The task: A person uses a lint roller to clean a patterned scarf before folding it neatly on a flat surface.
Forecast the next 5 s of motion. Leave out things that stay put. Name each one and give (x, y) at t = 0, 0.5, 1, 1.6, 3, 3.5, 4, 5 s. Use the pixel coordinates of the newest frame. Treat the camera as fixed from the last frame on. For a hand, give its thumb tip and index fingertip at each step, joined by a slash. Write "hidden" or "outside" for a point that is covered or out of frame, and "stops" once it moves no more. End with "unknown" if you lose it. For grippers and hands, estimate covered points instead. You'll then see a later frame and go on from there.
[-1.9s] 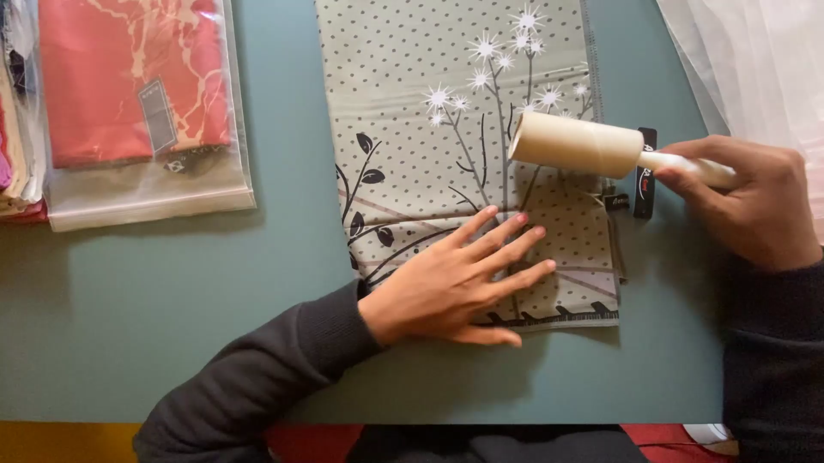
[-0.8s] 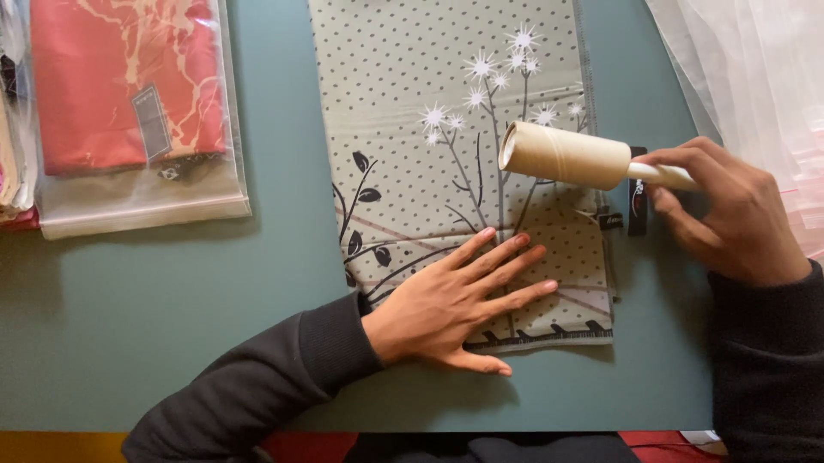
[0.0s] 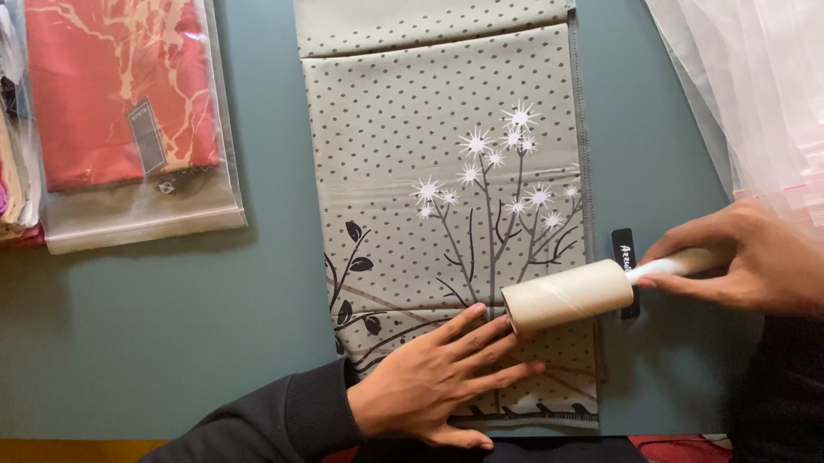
lint roller with white handle: (597, 287) (592, 269) (585, 195) (585, 102) hidden hidden (547, 41) (389, 258)
left hand: (494, 449)/(543, 366) (494, 450)/(542, 365) (494, 451)/(540, 364) (492, 455)/(539, 366) (492, 453)/(537, 364) (495, 451)/(540, 363) (496, 457)/(543, 369) (453, 376)/(430, 356)
right hand: (645, 286)/(645, 285) (638, 271)/(649, 265) (629, 204)/(640, 197) (622, 112)/(640, 116) unknown

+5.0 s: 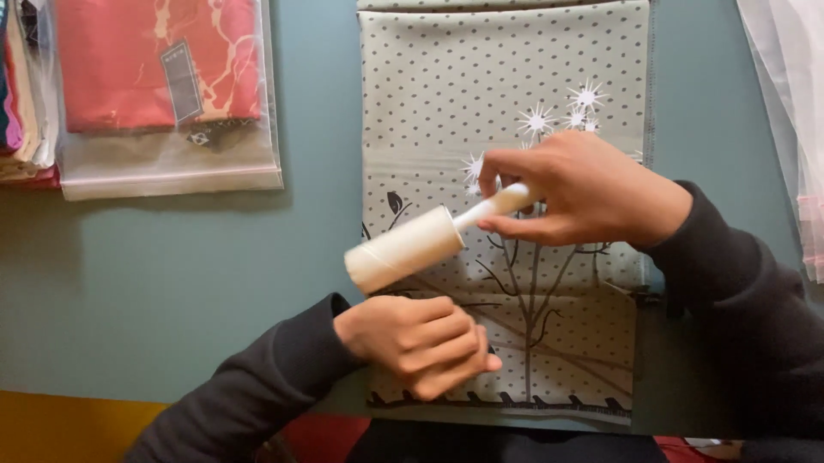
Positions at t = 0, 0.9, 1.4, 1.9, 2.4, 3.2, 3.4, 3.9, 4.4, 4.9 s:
lint roller with white handle: (431, 235) (473, 46) (484, 10) (450, 25) (468, 26) (443, 46) (429, 78) (420, 87) (435, 71) (430, 95)
left hand: (504, 363)/(476, 340) (504, 353)/(533, 301) (505, 352)/(533, 300) (508, 352)/(534, 299) (503, 361)/(511, 291) (293, 162)/(275, 74) (285, 157)/(268, 66) (294, 157)/(280, 68) (288, 156)/(276, 68) (284, 163)/(276, 73)
right hand: (483, 227)/(494, 199) (538, 76)/(547, 56) (553, 40)/(547, 14) (532, 66)/(516, 20) (533, 56)/(529, 31) (504, 89)/(508, 53) (500, 103)/(497, 79) (494, 107)/(494, 84) (514, 99)/(514, 80) (490, 136)/(498, 101)

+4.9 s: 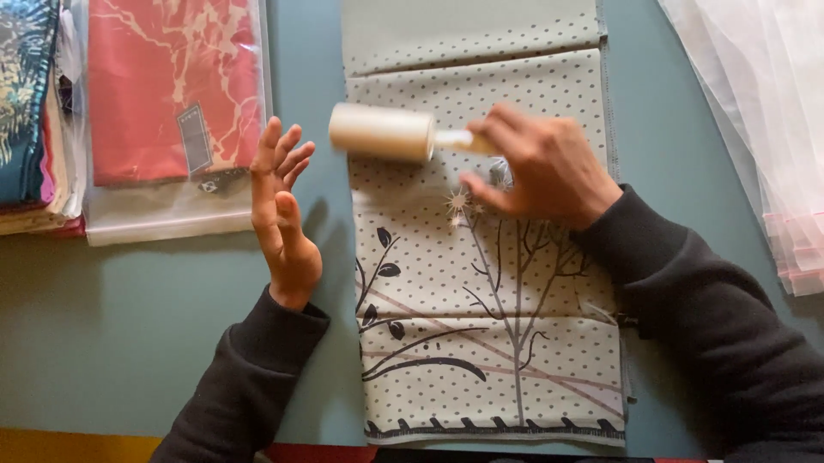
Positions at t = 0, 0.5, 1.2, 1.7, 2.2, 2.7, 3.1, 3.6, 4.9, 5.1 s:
lint roller with white handle: (411, 136) (414, 177) (434, 377) (447, 378) (480, 360) (486, 291) (479, 262) (451, 51) (612, 254) (618, 255)
left hand: (276, 199)/(272, 126) (259, 193)/(283, 124) (367, 184)/(369, 159) (370, 181)/(372, 155) (375, 181)/(374, 151) (449, 283)/(467, 308) (507, 408)/(539, 355) (498, 423)/(532, 370) (406, 200)/(403, 169) (407, 198)/(404, 168)
right hand: (468, 169)/(472, 138) (472, 188)/(472, 171) (479, 364)/(476, 339) (500, 364)/(490, 340) (525, 337)/(529, 315) (546, 285)/(539, 265) (536, 261)/(532, 242) (502, 64)/(513, 53) (683, 150)/(697, 203) (670, 157)/(705, 204)

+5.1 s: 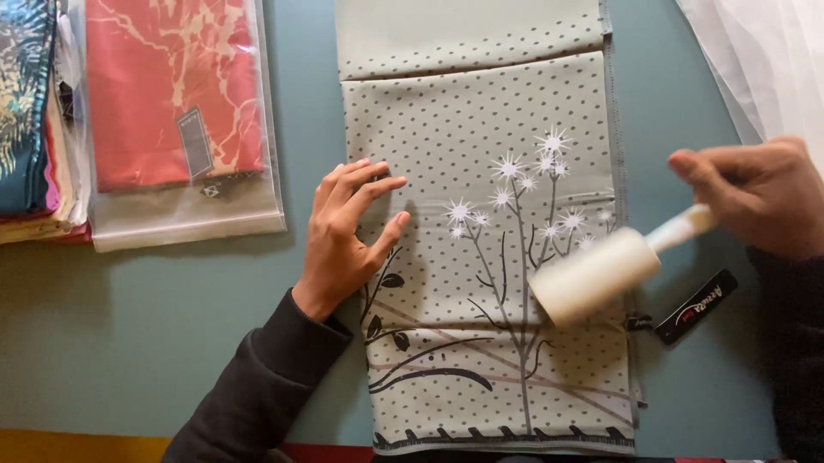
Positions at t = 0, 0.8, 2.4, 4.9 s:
lint roller with white handle: (623, 261) (619, 183) hidden hidden
left hand: (405, 212)/(401, 182) (421, 235)/(408, 190) (498, 400)/(527, 319) outside/(544, 425)
right hand: (677, 161)/(713, 209) (665, 173)/(713, 174) unknown

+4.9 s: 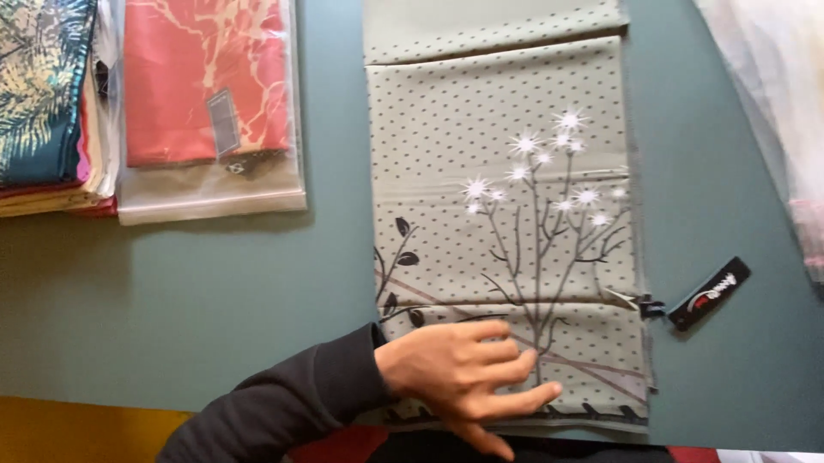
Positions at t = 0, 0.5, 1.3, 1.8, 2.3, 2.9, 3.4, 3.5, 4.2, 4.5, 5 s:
left hand: outside/(555, 387) (562, 450)/(564, 420) (535, 385)/(567, 364) (545, 367)/(563, 321) (577, 351)/(597, 322) (579, 333)/(614, 312) (571, 281)/(604, 260) (562, 275)/(597, 258) (532, 250)/(550, 228) (498, 232)/(506, 215) (483, 223)/(483, 206)

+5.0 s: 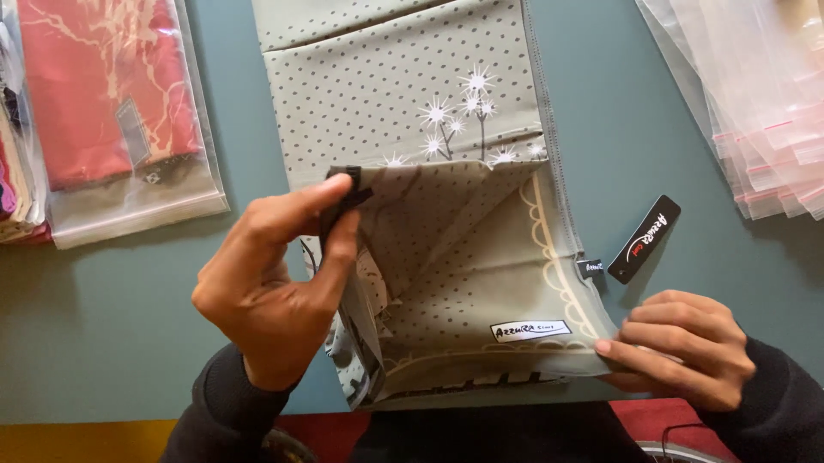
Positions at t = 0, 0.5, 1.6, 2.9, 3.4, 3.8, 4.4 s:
left hand: (349, 205)/(333, 188) (295, 210)/(276, 230) (366, 251)/(364, 238) (478, 353)/(484, 359) (399, 377)/(408, 368) (412, 383)/(402, 382) (367, 392)/(388, 378)
right hand: (606, 364)/(601, 342) (601, 373)/(606, 357) (581, 326)/(577, 316) (617, 325)/(602, 325) (613, 366)/(580, 350) (600, 374)/(590, 356) (574, 399)/(567, 381)

